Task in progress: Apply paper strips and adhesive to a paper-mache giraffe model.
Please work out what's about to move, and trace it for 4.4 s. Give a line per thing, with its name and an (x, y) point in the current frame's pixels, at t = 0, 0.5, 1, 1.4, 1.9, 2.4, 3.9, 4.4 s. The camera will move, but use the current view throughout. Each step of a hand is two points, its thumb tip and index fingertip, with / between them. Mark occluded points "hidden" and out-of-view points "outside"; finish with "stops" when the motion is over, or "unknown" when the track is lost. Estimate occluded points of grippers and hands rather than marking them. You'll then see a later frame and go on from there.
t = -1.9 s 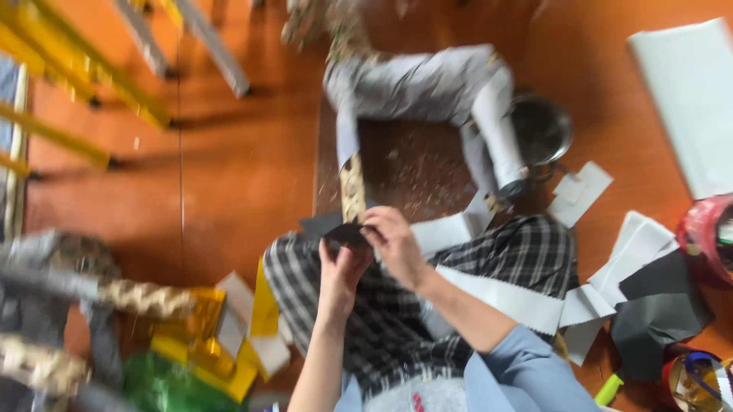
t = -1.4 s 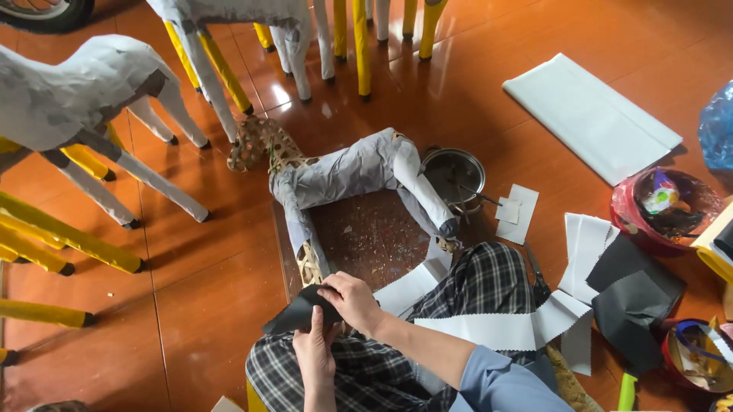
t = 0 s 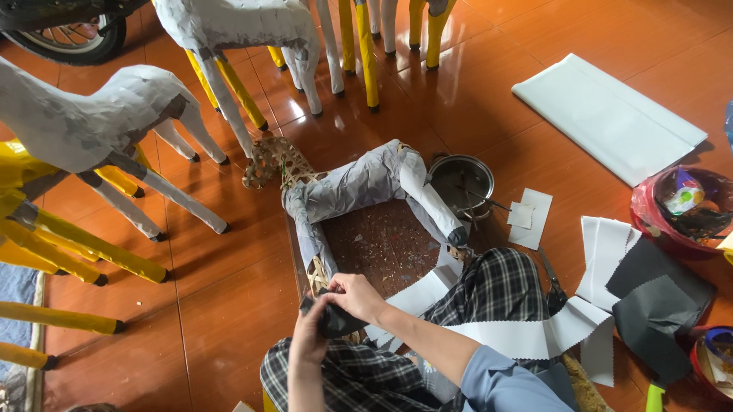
paper-mache giraffe model: (353, 184) (345, 197) (339, 195) (336, 193) (344, 188) stops
black paper square: (333, 316) (341, 324) (342, 317) (332, 313) (331, 319) (324, 322) (316, 325) (313, 324)
long white paper strip: (504, 338) (504, 338) (504, 338) (504, 338) (504, 338) (504, 338) (490, 337) (481, 289)
left hand: (319, 297)/(310, 289) (333, 300)/(323, 290) (337, 296)/(328, 286) (326, 292)/(329, 287) (327, 294)/(329, 284) (322, 294)/(326, 289) (319, 299)/(316, 298) (317, 299)/(314, 294)
right hand: (327, 297)/(331, 295) (328, 298)/(328, 301) (351, 328)/(350, 326) (336, 308)/(335, 303) (331, 302)/(329, 294) (333, 306)/(324, 282) (445, 328)/(445, 317) (474, 271)/(462, 269)

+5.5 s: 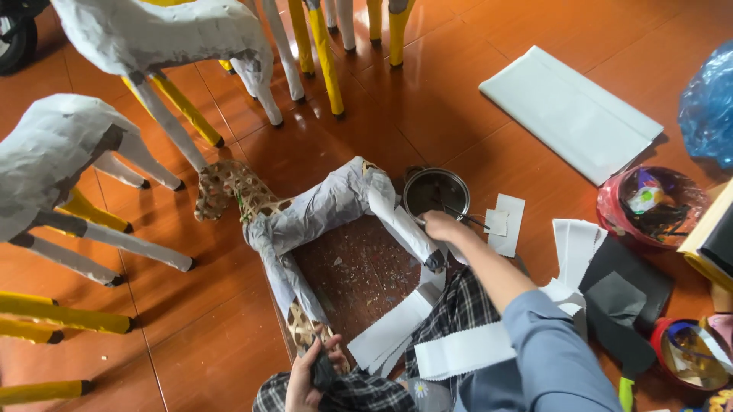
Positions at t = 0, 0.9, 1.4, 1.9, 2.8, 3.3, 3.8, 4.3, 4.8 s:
paper-mache giraffe model: (317, 212) (318, 213) (318, 213) (318, 213) (318, 213) (317, 212) (332, 206) (331, 210) (330, 214)
black paper square: (322, 368) hidden hidden hidden hidden (342, 372) stops
long white paper strip: (456, 252) (366, 345) (359, 339) (345, 332) (356, 332) (365, 333) (300, 353) (300, 353) (250, 361)
left hand: (315, 338)/(320, 329) (280, 385)/(304, 369) (307, 361)/(313, 361) (306, 357)/(313, 356) (332, 347)/(314, 343) (321, 347)/(321, 334) (270, 378)/(251, 379) (321, 368)/(328, 358) (252, 356)/(214, 370)
right hand: (430, 228)/(420, 227) (324, 386)/(305, 381) (359, 348)/(361, 369) (347, 340)/(344, 345) (355, 341)/(349, 355) (309, 339)/(311, 348) (314, 339)/(310, 343) (308, 341)/(303, 337) (305, 346)/(319, 317)

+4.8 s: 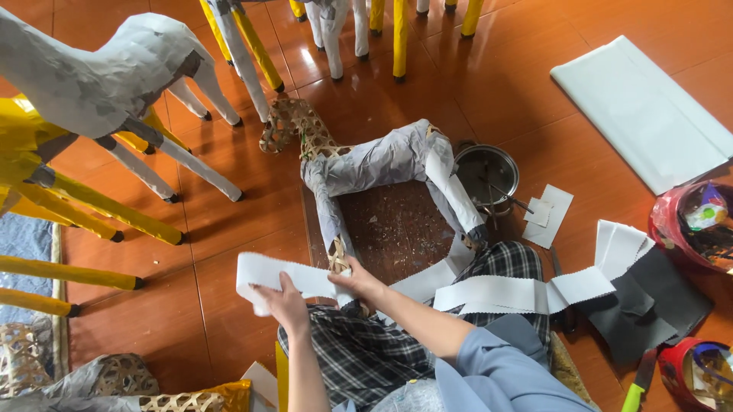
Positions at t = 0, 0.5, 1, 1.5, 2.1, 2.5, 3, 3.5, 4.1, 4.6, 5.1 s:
long white paper strip: (281, 277) (357, 181) (369, 244) (373, 220) (301, 258) (355, 202) (365, 229) (349, 218) (308, 246) (361, 208) (338, 230)
left hand: (282, 274)/(247, 280) (376, 228)/(371, 202) (351, 267)/(341, 259) (359, 273)/(345, 259) (286, 248)/(248, 243) (387, 233)/(364, 197) (353, 257)/(330, 249) (346, 258)/(326, 249) (301, 241)/(260, 233) (334, 226)/(304, 210) (338, 245)/(318, 234)
right hand: (329, 277)/(344, 257) (347, 266)/(351, 252) (358, 261)/(356, 267) (336, 256)/(336, 266) (334, 250)/(335, 252) (375, 248)/(367, 245) (369, 254)/(363, 265) (343, 248)/(341, 252) (330, 234)/(321, 242) (350, 228)/(352, 239) (331, 227)/(330, 239)

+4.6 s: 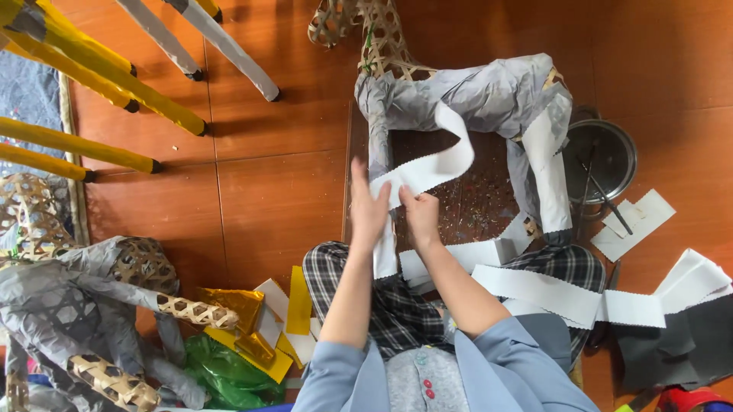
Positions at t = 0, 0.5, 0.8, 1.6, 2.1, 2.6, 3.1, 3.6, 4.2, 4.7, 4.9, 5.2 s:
paper-mache giraffe model: (458, 98) (449, 101) (445, 107) (435, 103) (445, 101) (441, 100) (437, 105) (428, 111) (445, 110) (448, 113) (446, 111) (452, 113)
long white paper strip: (424, 172) (388, 187) (355, 186) (378, 165) (368, 169) (374, 204) (362, 219) (360, 224) (373, 206) stops
thin glue stick: hidden (590, 201) (590, 201) (590, 201) (590, 201) (590, 201) (560, 200) (538, 213) (465, 192) (397, 173) (394, 171) (401, 155)
left hand: (389, 187)/(359, 160) (385, 207)/(365, 185) (383, 202)/(339, 165) (381, 169)/(363, 152) (388, 181)/(349, 144) (366, 143)/(353, 118) (369, 146)/(360, 121) (363, 143)/(359, 130) (349, 146)/(352, 130) (366, 164)/(358, 136) (365, 164)/(358, 136) (369, 164)/(363, 133)
right hand: (402, 187)/(399, 200) (381, 182)/(375, 193) (374, 167)/(361, 179) (400, 172)/(395, 185) (363, 144)/(360, 146) (455, 154)/(456, 142) (561, 208)/(570, 188) (537, 227)/(533, 217) (471, 193)/(462, 181) (417, 191)/(409, 177) (418, 189)/(409, 173) (421, 177)/(416, 164)

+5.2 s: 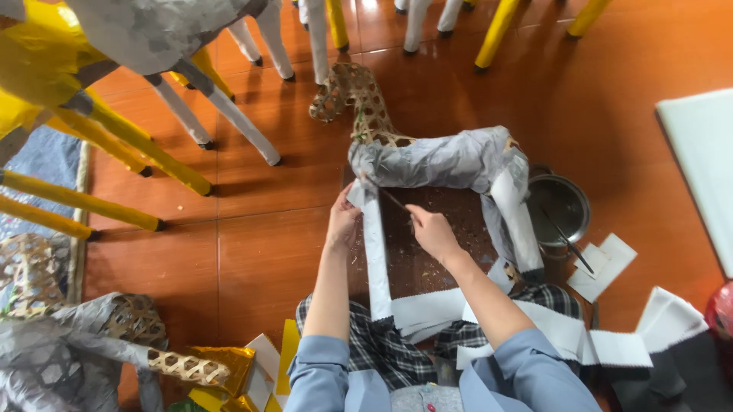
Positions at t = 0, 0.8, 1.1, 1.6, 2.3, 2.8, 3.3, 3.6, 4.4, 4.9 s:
paper-mache giraffe model: (435, 161) (428, 153) (432, 150) (428, 146) (427, 151) (429, 157) (359, 101) (337, 124) (334, 167) (333, 178)
black paper square: (383, 324) (383, 324) (383, 324) (383, 324) (383, 324) (389, 311) outside (425, 329) (397, 322) hidden
long white paper strip: (374, 246) (376, 238) (374, 233) (373, 238) (369, 237) (372, 249) (463, 342) (455, 276) (412, 265) (415, 276)
thin glue stick: (393, 199) (595, 249) stops
black paper square: (653, 382) (653, 382) (653, 382) (653, 382) (653, 382) (653, 382) (653, 382) (653, 382) (651, 353) (710, 411)
left hand: (364, 209)/(358, 182) (355, 183)/(360, 169) (354, 183)/(359, 171) (385, 201)/(355, 181) (365, 209)/(338, 195) (374, 269)/(355, 254) (333, 334)/(351, 286) (379, 334)/(384, 289) (360, 278)/(368, 273) (403, 319)/(403, 322)
right hand: (412, 217)/(407, 205) (396, 207)/(403, 203) (374, 182)/(376, 191) (378, 182)/(358, 189) (386, 181)/(358, 191) (369, 247)/(370, 239) (475, 358)/(418, 306) (473, 293)/(474, 267) (638, 374)/(662, 405) outside

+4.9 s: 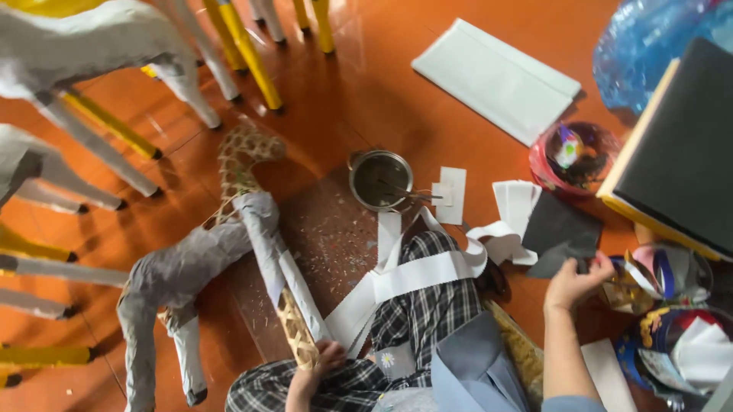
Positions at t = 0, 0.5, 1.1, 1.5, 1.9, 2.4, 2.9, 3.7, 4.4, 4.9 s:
paper-mache giraffe model: (195, 261) (194, 258) (194, 258) (194, 258) (194, 258) (194, 258) (198, 257) (210, 259) (211, 263) (208, 265)
black paper square: (564, 259) (365, 312) (372, 352) (338, 347) (327, 348) (301, 344) (303, 344) (330, 348) (341, 347) (341, 345)
left hand: (335, 343)/(340, 345) (343, 340)/(354, 335) (341, 353)/(343, 346) (307, 359)/(295, 344) (301, 365)/(319, 350) (291, 359)/(311, 340) (312, 343)/(310, 334) (306, 324)/(301, 314) (316, 322)/(315, 311) (318, 321)/(317, 309)
right hand: (574, 258)/(595, 251) (361, 357)/(339, 335) (357, 316)/(345, 283) (353, 321)/(349, 321) (350, 328)/(344, 325) (318, 342)/(321, 333) (315, 329)/(321, 324) (313, 330)/(322, 331) (322, 316)/(331, 326) (336, 368)/(335, 349)

